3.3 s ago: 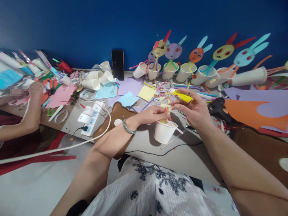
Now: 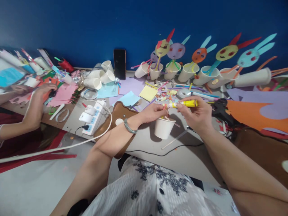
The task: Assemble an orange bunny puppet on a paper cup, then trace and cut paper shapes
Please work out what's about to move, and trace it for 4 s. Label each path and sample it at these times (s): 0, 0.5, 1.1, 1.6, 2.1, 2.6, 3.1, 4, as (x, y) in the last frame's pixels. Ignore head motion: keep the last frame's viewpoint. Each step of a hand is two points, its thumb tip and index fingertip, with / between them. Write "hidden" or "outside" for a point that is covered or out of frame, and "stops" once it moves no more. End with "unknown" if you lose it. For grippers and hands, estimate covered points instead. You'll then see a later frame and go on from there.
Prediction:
yellow glue tube: (184, 104) (182, 106) (180, 108) (181, 109) (183, 100) (181, 100) stops
right hand: (175, 104)/(181, 102) (171, 106)/(177, 106) (170, 109)/(174, 108) (172, 109)/(175, 106) (169, 106)/(175, 94) (167, 109)/(174, 96) (166, 109)/(172, 96) (176, 102)/(172, 96)

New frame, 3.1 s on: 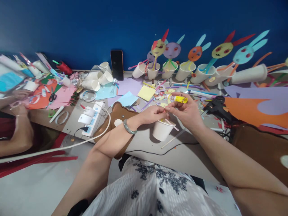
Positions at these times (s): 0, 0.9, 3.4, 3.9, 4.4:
white paper cup with straws: (162, 130) (163, 128) (167, 138) stops
black hot glue gun: (219, 107) (219, 107) (208, 127) (234, 126) (200, 131)
loose yellow straw: hidden hidden (193, 113) (185, 120) (178, 126)
left hand: (170, 115)/(166, 120) (167, 112)/(167, 117) (180, 124)/(175, 127) (177, 122)/(176, 128) (181, 124)/(169, 128)
right hand: (163, 108)/(169, 96) (173, 101)/(170, 95) (195, 123)/(193, 134) (216, 122)/(211, 125) (190, 129)/(190, 140)

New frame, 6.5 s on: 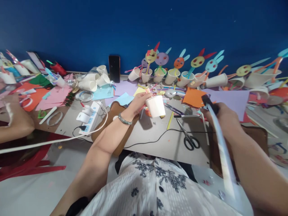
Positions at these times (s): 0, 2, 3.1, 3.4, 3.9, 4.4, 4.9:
white paper cup with straws: (156, 106) (159, 110) (160, 121) stops
orange paper bunny head: (148, 112) hidden (173, 91) (168, 96) (172, 95) (170, 96) (175, 93)
left hand: (155, 93)/(151, 100) (159, 95)/(157, 101) (164, 107)/(160, 113) (164, 109)/(159, 114) (165, 109)/(160, 115) (164, 108)/(160, 114) (167, 109)/(160, 114)

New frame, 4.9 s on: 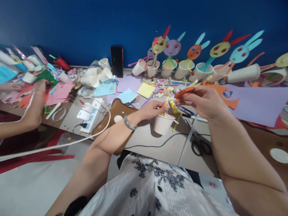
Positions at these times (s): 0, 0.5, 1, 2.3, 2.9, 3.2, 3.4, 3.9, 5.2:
orange paper bunny head: (184, 92) (178, 93) (172, 96) (168, 98) (168, 97) (168, 97) (168, 97) (168, 98) (164, 92)
left hand: (173, 109)/(165, 114) (176, 109)/(166, 114) (171, 108)/(167, 114) (178, 109)/(165, 115) (177, 103)/(159, 113) (174, 102)/(158, 112) (172, 102)/(158, 111) (167, 104)/(158, 113) (172, 96)/(158, 107)
right hand: (177, 97)/(180, 94) (173, 97)/(181, 96) (168, 99)/(177, 100) (164, 101)/(172, 101) (163, 100)/(173, 101) (163, 100)/(172, 101) (164, 100)/(172, 100) (163, 103)/(166, 101) (165, 101)/(170, 101)

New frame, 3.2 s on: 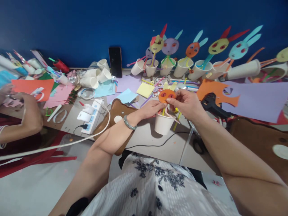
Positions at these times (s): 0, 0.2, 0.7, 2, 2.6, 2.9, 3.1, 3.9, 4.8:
white paper cup with straws: (164, 124) (164, 124) (164, 123) (164, 118) (164, 116) stops
orange paper bunny head: (167, 96) (167, 96) (167, 97) (163, 91) (161, 90) (161, 89) (162, 91) (162, 92) (165, 92)
left hand: (173, 101)/(158, 111) (172, 101)/(157, 111) (167, 103)/(158, 112) (171, 95)/(157, 106) (168, 95)/(156, 104) (166, 94)/(157, 105) (167, 96)/(157, 105) (167, 96)/(162, 98) (169, 100)/(165, 98)
right hand: (162, 99)/(172, 100) (163, 99)/(171, 99) (163, 102)/(165, 100) (164, 100)/(169, 100) (160, 103)/(168, 104) (160, 103)/(163, 104) (160, 103)/(164, 105) (158, 104)/(163, 107) (159, 101)/(164, 107)

